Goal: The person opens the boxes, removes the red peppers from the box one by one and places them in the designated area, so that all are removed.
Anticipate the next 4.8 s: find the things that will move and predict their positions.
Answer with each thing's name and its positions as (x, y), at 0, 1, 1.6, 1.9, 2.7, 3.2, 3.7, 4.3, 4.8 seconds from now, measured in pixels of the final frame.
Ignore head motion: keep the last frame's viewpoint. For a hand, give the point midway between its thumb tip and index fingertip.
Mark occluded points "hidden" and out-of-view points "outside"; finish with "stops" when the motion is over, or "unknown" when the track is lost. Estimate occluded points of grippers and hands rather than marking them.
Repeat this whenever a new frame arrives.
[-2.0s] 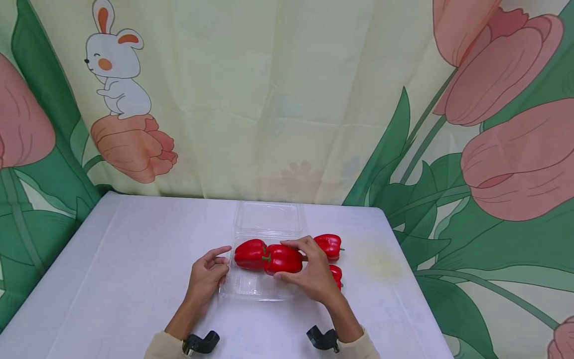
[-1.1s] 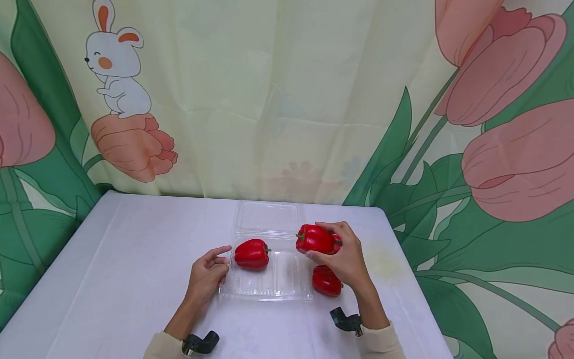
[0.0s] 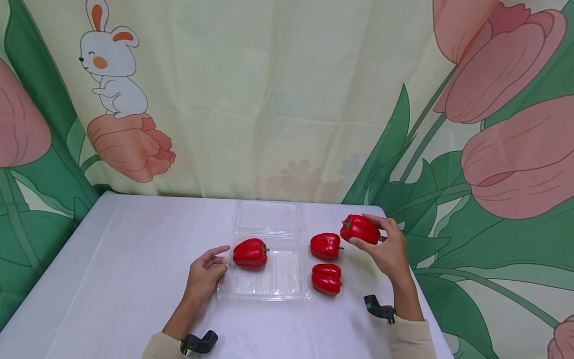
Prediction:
red bell pepper: (360, 230) (369, 241) (366, 244) stops
right hand: (363, 228) (372, 238) (369, 241) (368, 242) (367, 242) (369, 238) (362, 229) (335, 230) (309, 238)

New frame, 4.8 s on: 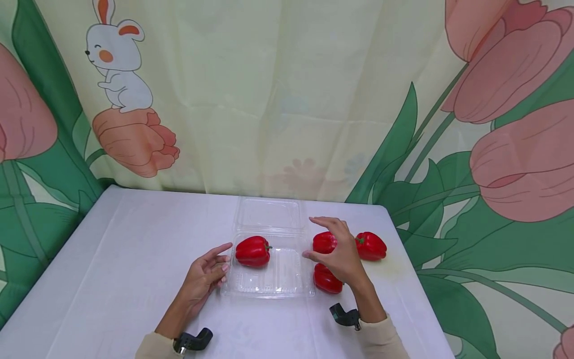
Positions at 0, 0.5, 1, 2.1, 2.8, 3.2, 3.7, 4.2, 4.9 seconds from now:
red bell pepper: (252, 251) (252, 251) (252, 251) (252, 253) (256, 251) (265, 245) (275, 241) (294, 239) (320, 242)
right hand: (311, 237) (284, 244) (267, 247) (251, 253) (256, 251) (266, 244) (277, 240) (296, 238) (323, 241)

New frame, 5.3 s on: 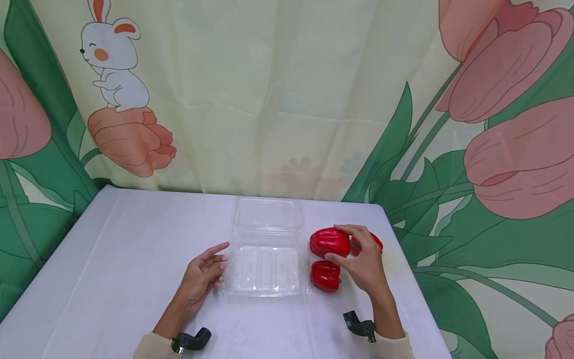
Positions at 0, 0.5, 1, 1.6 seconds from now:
red bell pepper: (330, 243) (349, 249) (360, 256) (372, 265)
right hand: (335, 242) (353, 247) (366, 254) (378, 263)

